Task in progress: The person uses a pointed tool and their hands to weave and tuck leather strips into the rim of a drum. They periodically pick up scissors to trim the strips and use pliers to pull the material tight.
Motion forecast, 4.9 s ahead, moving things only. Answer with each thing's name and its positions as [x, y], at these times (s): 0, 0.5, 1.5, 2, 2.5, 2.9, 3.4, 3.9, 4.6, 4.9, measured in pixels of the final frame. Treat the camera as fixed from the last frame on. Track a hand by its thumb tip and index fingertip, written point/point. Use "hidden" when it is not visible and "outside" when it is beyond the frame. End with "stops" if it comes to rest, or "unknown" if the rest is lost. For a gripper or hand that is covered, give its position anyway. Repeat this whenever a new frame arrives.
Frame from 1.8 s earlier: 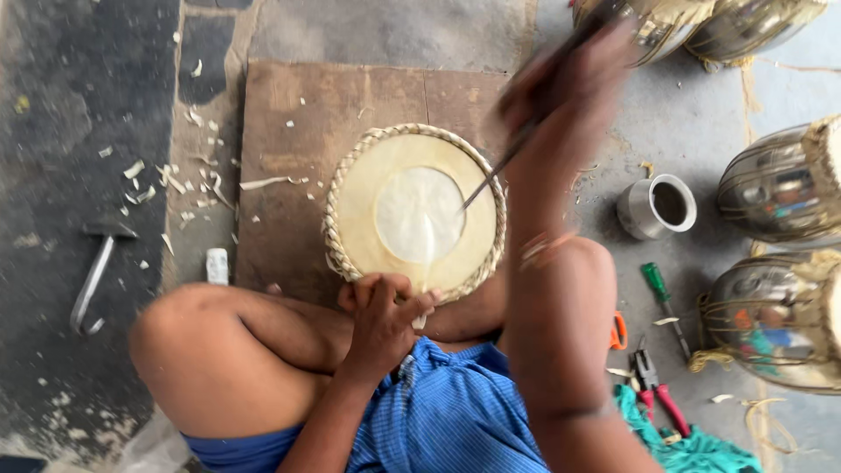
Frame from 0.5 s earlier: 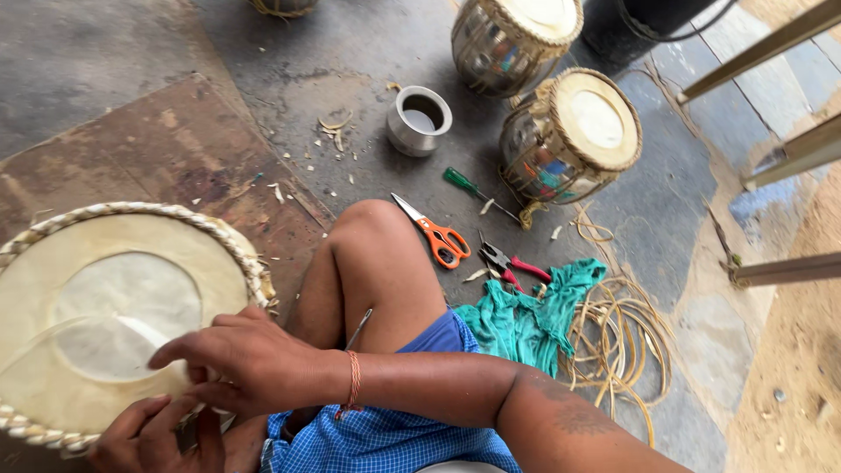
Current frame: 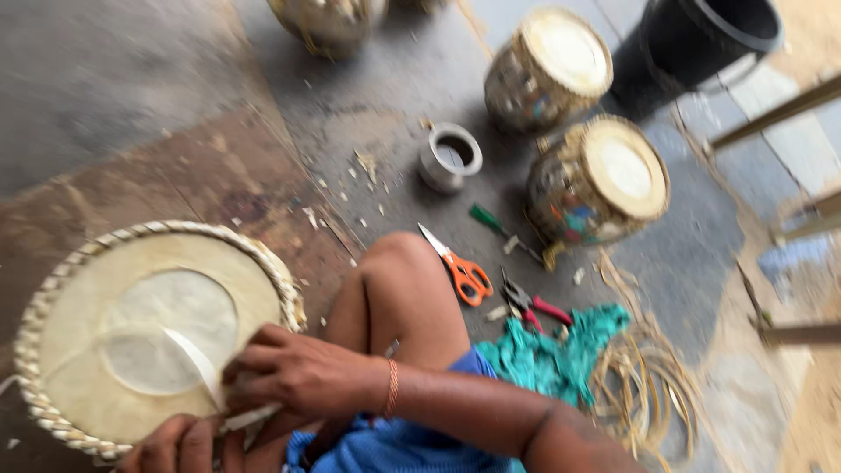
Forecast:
awl with dark wooden handle: [392, 349] [392, 349] [476, 137] [461, 133] [245, 334] [242, 416] [309, 410] [352, 393] hidden hidden
steel drum with braided leather rim: [158, 339] [170, 342] [159, 348] [176, 344] [179, 335] [169, 328] [171, 345] [183, 350] [226, 306] [226, 306]
long cream leather strip: [181, 344] [168, 351] [153, 345] stops
short cream leather strip: hidden [227, 382] [227, 335] stops
left hand: [228, 416]/[209, 416] [252, 403]/[230, 412] [249, 418]/[230, 403] [263, 418]/[242, 406] [258, 416]/[245, 404] [261, 412]/[246, 403] [264, 412]/[242, 414] [274, 409]/[259, 411] [312, 359]/[314, 349] [308, 346]/[289, 338]
right hand: [263, 433]/[230, 402] [240, 355]/[238, 350] [468, 145]/[481, 123] [469, 114]/[491, 86] [250, 282]/[256, 249] [293, 439]/[287, 409] [360, 426]/[311, 401] [391, 409]/[346, 383] [246, 464]/[199, 440] [243, 458]/[199, 429]

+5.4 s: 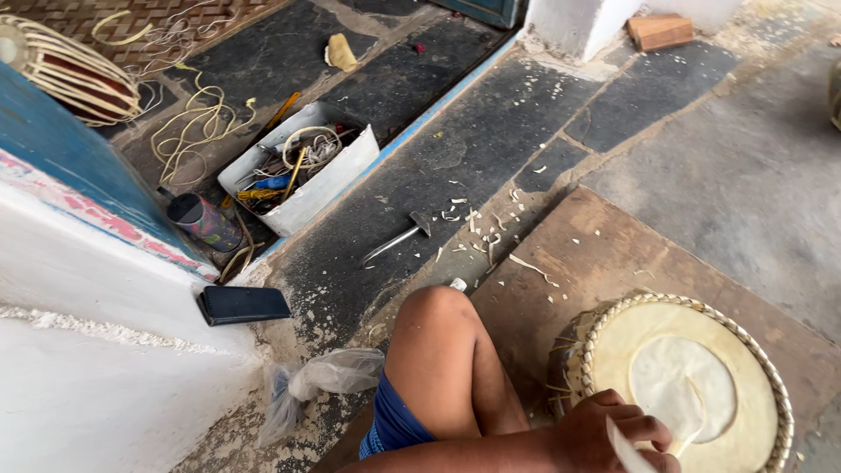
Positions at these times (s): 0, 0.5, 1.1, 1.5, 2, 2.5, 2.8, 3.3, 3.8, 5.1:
steel drum with braided leather rim: [673, 384] [678, 392] [678, 394] [671, 406] [668, 381] [662, 374] [666, 372] stops
long cream leather strip: [628, 449] outside outside [677, 452] [668, 415] [673, 428] [672, 421] [673, 427] outside outside
left hand: outside/[669, 465] [662, 467]/[665, 465] outside outside [635, 447]/[622, 437] [637, 451]/[630, 445] [632, 452]/[626, 440] [640, 456]/[632, 445] [638, 459]/[644, 444] [630, 466]/[638, 440]
right hand: [562, 432]/[581, 392] [580, 446]/[604, 405] [582, 435]/[613, 395] outside/[679, 463] outside outside outside outside outside outside

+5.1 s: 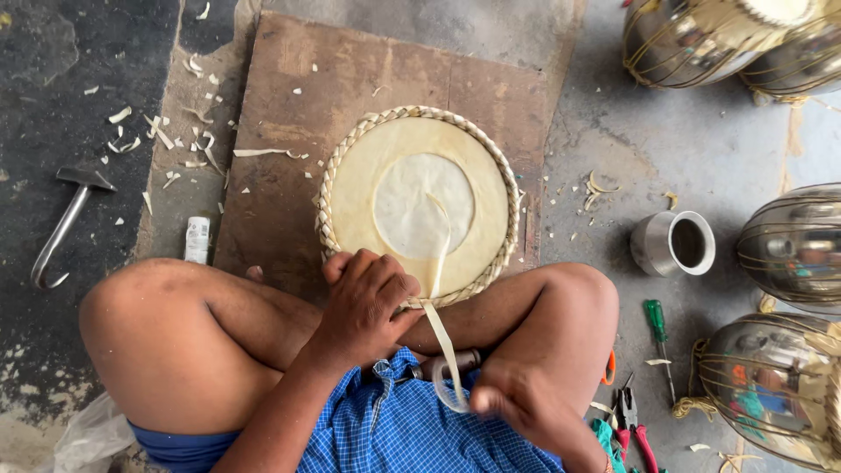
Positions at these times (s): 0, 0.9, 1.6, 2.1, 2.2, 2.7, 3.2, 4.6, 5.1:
awl with dark wooden handle: [431, 369] [555, 290] [484, 217] [395, 209] [400, 219] [503, 320] [491, 333] outside outside
steel drum with braided leather rim: [418, 208] [422, 214] [426, 204] [421, 203] [419, 207] [423, 206] [418, 201] [424, 240] [420, 226]
long cream leather strip: [451, 361] [470, 365] [470, 365] [470, 365] [470, 365] [470, 365] [470, 365] [467, 378] [454, 348]
short cream leather strip: [445, 236] [445, 236] [445, 236] [445, 236] [445, 236] [445, 236] [445, 236] [436, 354] [430, 342]
left hand: [423, 313]/[415, 293] [436, 320]/[429, 301] [432, 309]/[437, 300] [431, 307]/[433, 302] [428, 308]/[431, 302] [432, 307]/[428, 307] [438, 310]/[430, 299] [443, 311]/[454, 306] [443, 296]/[438, 289]
right hand: [476, 391]/[478, 394] [623, 315]/[656, 286] [622, 187]/[597, 161] [490, 239]/[517, 210] [493, 266]/[525, 227] [579, 384]/[548, 336] [534, 398]/[526, 351] [476, 328]/[466, 325] [478, 333]/[464, 318]

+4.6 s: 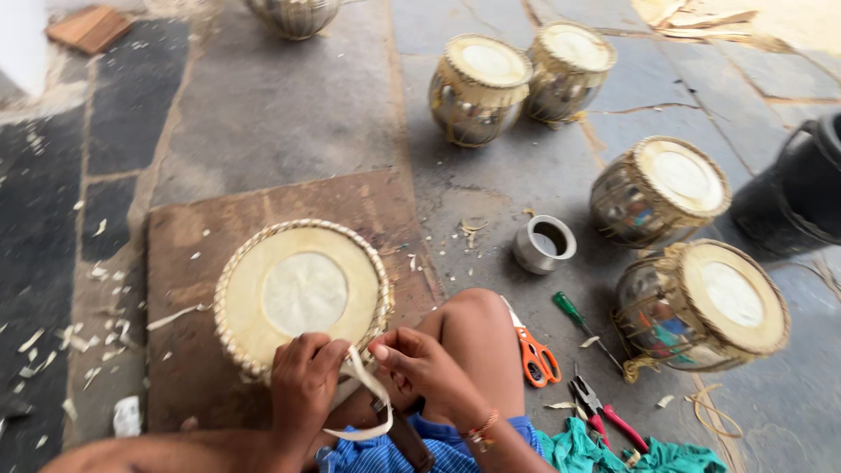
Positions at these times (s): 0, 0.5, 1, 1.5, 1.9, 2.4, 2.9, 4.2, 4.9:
awl with dark wooden handle: [401, 431] [401, 431] [401, 431] [335, 416] [333, 403] [340, 401] [341, 404] [357, 393] [350, 424]
steel drum with braided leather rim: [302, 302] [297, 294] [299, 288] [290, 303] [300, 290] [295, 289] [291, 287] [296, 290] [284, 274]
long cream leather strip: [381, 397] [362, 377] [382, 377] [368, 392] [380, 387] stops
short cream leather strip: [347, 389] [342, 383] [343, 375] [325, 356] [328, 330] [324, 328] [332, 337] [341, 359] [353, 339]
left hand: [344, 353]/[346, 342] [341, 342]/[333, 338] [350, 341]/[345, 351] [324, 348]/[312, 355] [327, 335]/[319, 343] [323, 334]/[315, 339] [338, 339]/[329, 341] [322, 369]/[317, 350] [317, 339]/[302, 332]
right hand: [373, 353]/[370, 357] [375, 356]/[364, 351] [363, 345]/[346, 333] [363, 428]/[360, 382] [369, 419]/[362, 386] [372, 415]/[360, 387] [381, 416]/[350, 384] [364, 373]/[372, 387] [389, 416]/[377, 398]

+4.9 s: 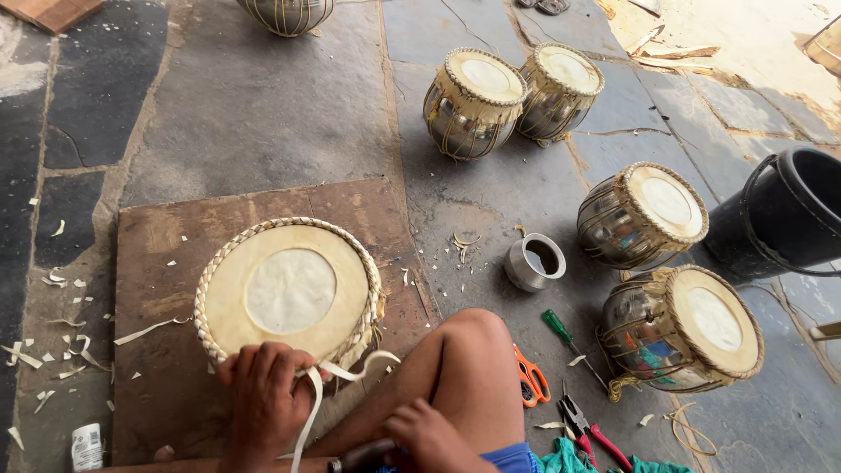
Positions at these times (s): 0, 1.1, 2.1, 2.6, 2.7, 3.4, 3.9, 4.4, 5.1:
awl with dark wooden handle: [352, 459] [354, 330] [338, 332] [347, 358] [349, 361] [358, 378] stops
steel drum with braided leather rim: [289, 300] [295, 345] [298, 348] [302, 361] [302, 360] [299, 336] [278, 316] [287, 312] [295, 318]
long cream leather strip: [311, 414] [205, 225] [233, 261] [231, 270] [238, 278] [323, 353] [341, 391] [345, 391] [351, 391]
left hand: [324, 369]/[308, 363] [288, 280]/[285, 287] [304, 288]/[294, 299] [307, 297]/[302, 304] [308, 300]/[303, 306] [312, 331]/[311, 315] [310, 333]/[312, 314] [398, 389]/[350, 326] [346, 328]/[349, 313]
right hand: [393, 448]/[380, 429] [367, 358]/[364, 314] [347, 363]/[341, 323] [351, 401]/[358, 340] [356, 404]/[359, 347] [363, 301]/[338, 344] [446, 181]/[397, 148] [396, 104]/[375, 101] [379, 331]/[389, 337]

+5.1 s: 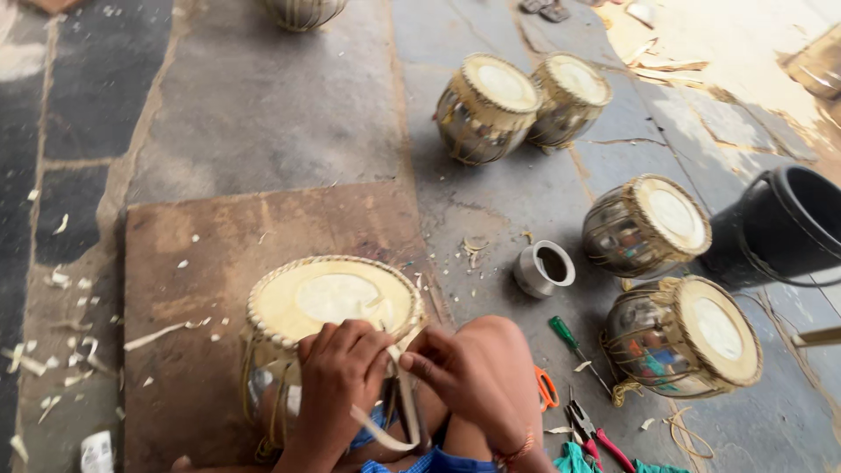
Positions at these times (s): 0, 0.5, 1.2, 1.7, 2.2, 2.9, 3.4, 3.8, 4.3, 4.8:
awl with dark wooden handle: [405, 388] [405, 388] [405, 388] [405, 388] [405, 388] [405, 388] [405, 388] [388, 410] [383, 414] [375, 418]
steel drum with braided leather rim: [335, 344] [350, 339] [338, 368] [325, 319] [317, 329] [330, 354] stops
long cream leather strip: [407, 427] [402, 369] [357, 326] [329, 333] [325, 347] [350, 351] [331, 353] [319, 339] stops
left hand: [387, 354]/[390, 338] [378, 350]/[378, 337] [390, 360]/[376, 342] [354, 326]/[353, 310] [346, 360]/[347, 339] [360, 355]/[350, 352] [362, 354]/[345, 358] [360, 354]/[348, 354] [357, 353]/[346, 348] [360, 351]/[346, 356]
right hand: [418, 356]/[425, 361] [426, 392]/[414, 394] [389, 343]/[389, 334] [388, 350]/[391, 328] [379, 368]/[383, 333] [387, 358]/[391, 331] [399, 395]/[402, 375] [388, 425]/[395, 391] [376, 458]/[394, 411] [364, 472]/[388, 418]

